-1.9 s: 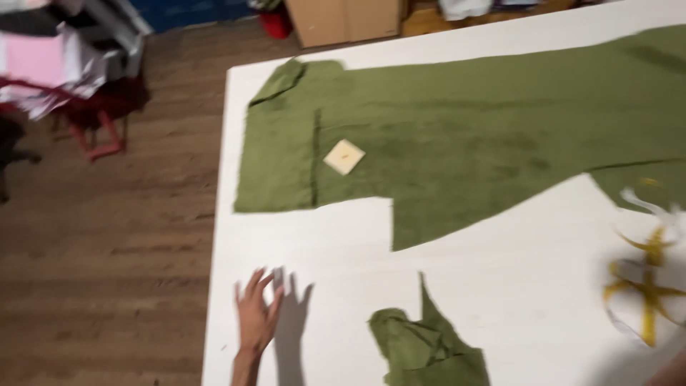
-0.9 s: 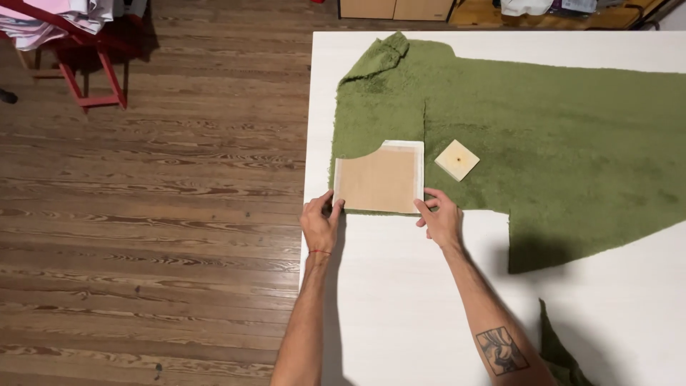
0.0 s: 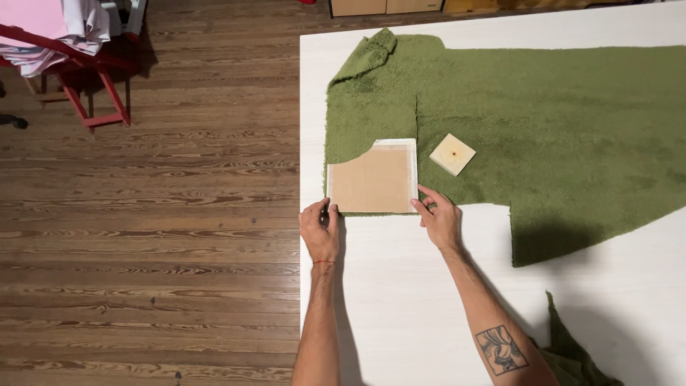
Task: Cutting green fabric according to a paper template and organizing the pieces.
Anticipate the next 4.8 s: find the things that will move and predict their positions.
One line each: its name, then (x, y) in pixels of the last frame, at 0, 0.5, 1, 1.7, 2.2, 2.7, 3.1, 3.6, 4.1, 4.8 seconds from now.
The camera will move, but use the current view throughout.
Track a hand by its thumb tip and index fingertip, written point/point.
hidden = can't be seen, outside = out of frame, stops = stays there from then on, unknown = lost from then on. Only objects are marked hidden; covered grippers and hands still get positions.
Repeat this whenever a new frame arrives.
brown paper template with white edges: (373, 179) (373, 180) (368, 187) (370, 220) (371, 246) (375, 247) (375, 247) (375, 247) (380, 249) (272, 288)
large green fabric: (514, 129) (514, 129) (522, 135) (526, 142) (527, 139) (525, 138) (530, 142) (512, 136) (501, 135) (503, 140)
square wooden block: (452, 154) (452, 154) (452, 154) (452, 154) (452, 154) (452, 154) (452, 154) (458, 161) (570, 169) (583, 192)
left hand: (333, 206)/(327, 199) (322, 212)/(317, 193) (329, 210)/(317, 195) (331, 237)/(315, 215) (330, 266)/(323, 241) (355, 169)/(354, 147) (367, 152)/(358, 128) (404, 191)/(395, 160) (364, 244)/(357, 217) (294, 247)/(291, 240)
right hand: (412, 203)/(419, 187) (422, 204)/(418, 194) (413, 214)/(411, 213) (415, 236)/(415, 235) (418, 259)/(420, 253) (534, 199)/(561, 177) (542, 217)/(576, 193) (449, 180)/(464, 146) (551, 180)/(585, 166) (415, 230)/(424, 229)

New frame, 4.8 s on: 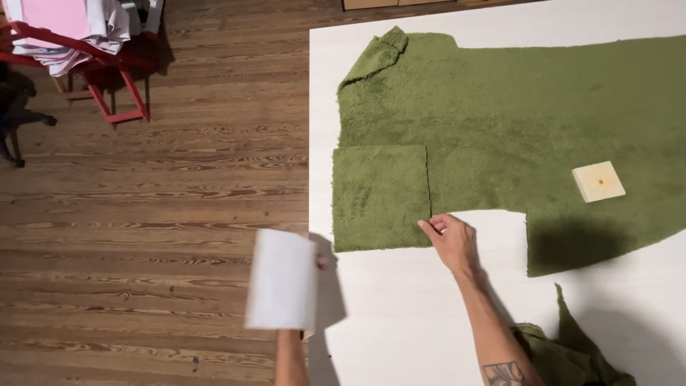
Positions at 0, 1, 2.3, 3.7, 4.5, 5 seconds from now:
brown paper template with white edges: (282, 280) (349, 308) (383, 234) (382, 230) (382, 231) (377, 234)
left hand: (303, 240)/(299, 234) (330, 267)/(324, 263) (393, 271)/(377, 237) (396, 273)/(376, 238) (412, 253)/(397, 217) (453, 281)/(444, 233)
right hand: (424, 225)/(432, 224) (428, 260)/(436, 260) (418, 245)/(429, 226) (439, 236)/(446, 220) (427, 259)/(441, 228) (637, 339)/(642, 333)

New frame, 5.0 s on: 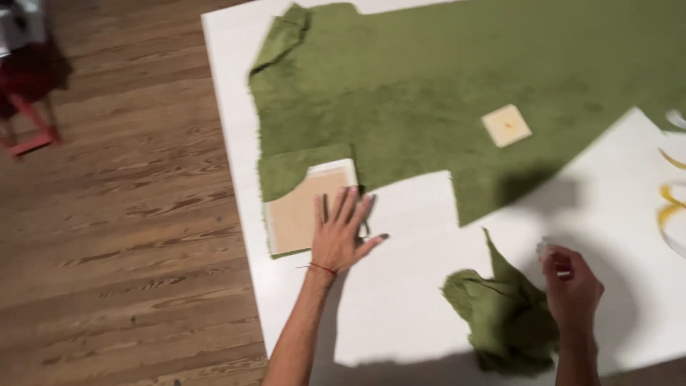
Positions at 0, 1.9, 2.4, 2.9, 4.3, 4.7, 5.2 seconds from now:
brown paper template with white edges: (309, 211) (318, 201) stops
gold-handled scissors: hidden hidden hidden (541, 248) (369, 212) (368, 204) (364, 200)
crumpled green fabric scrap: (502, 316) (577, 246) (596, 244) (587, 266) stops
left hand: (385, 240)/(369, 197) (568, 270)/(570, 260) (596, 279)/(609, 249) (367, 193)/(353, 167) (335, 190)/(323, 161) (341, 192)/(323, 161) (350, 201)/(322, 162)

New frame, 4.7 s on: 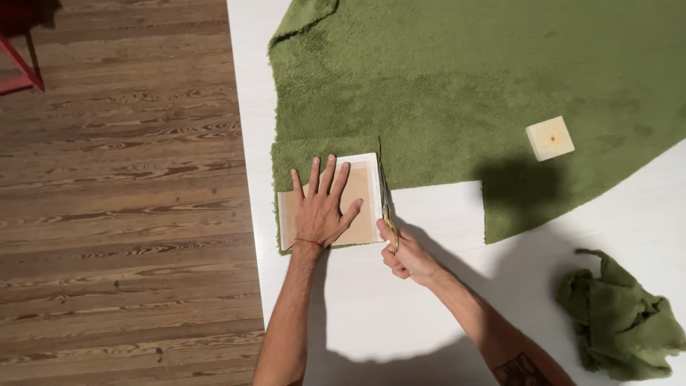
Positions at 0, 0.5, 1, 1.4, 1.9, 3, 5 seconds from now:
gold-handled scissors: (389, 218) (387, 213) (385, 204) (385, 199) (384, 188) (385, 170) (448, 351)
left hand: (362, 200)/(345, 163) (370, 212)/(344, 165) (370, 212)/(344, 163) (370, 212)/(344, 163) (370, 211)/(344, 164) (370, 212)/(345, 164) (356, 276)/(335, 230)
right hand: (381, 221)/(384, 240) (378, 216)/(383, 235) (379, 209)/(381, 229) (378, 203)/(383, 225) (381, 189)/(382, 216) (383, 171)/(376, 196) (470, 371)/(445, 384)

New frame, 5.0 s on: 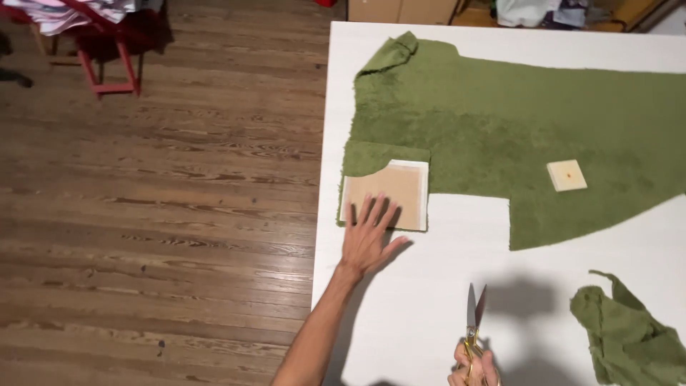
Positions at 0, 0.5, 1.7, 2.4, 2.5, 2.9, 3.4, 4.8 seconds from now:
gold-handled scissors: (473, 332) (357, 304) (302, 193) (298, 168) (300, 164) (301, 168) (304, 179) (308, 165)
left hand: (406, 239)/(394, 202) (332, 303)/(330, 266) (318, 137)/(328, 138) (343, 145)/(350, 148) (347, 142)/(354, 146) (339, 146)/(345, 147) (400, 134)/(409, 125) (339, 151)/(345, 156)
right hand: (493, 351)/(468, 364) (366, 318)/(346, 334) (301, 198)/(287, 215) (295, 165)/(276, 171) (294, 160)/(277, 165) (296, 161)/(278, 170) (292, 172)/(274, 183) (306, 175)/(287, 160)

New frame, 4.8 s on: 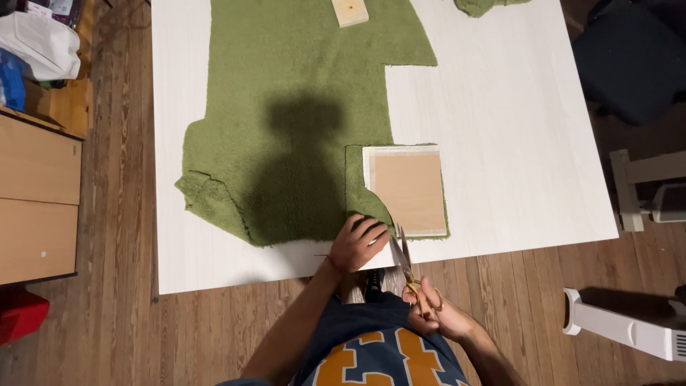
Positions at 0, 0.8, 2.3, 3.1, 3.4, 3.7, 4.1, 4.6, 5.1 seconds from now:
gold-handled scissors: (411, 276) (395, 266) (398, 251) (399, 241) (401, 236) (404, 236) (475, 222) (477, 207) (477, 199)
left hand: (382, 242)/(387, 233) (382, 239)/(386, 231) (381, 241)/(384, 231) (380, 240)/(382, 230) (380, 242)/(381, 235) (380, 242)/(383, 233) (394, 232)/(387, 220) stops
right hand: (429, 275)/(407, 302) (396, 275)/(383, 290) (399, 259)/(393, 275) (399, 249)/(400, 268) (400, 244)/(401, 262) (407, 244)/(408, 267) (453, 245)/(462, 242) (441, 217)/(464, 216) (440, 217)/(462, 214)

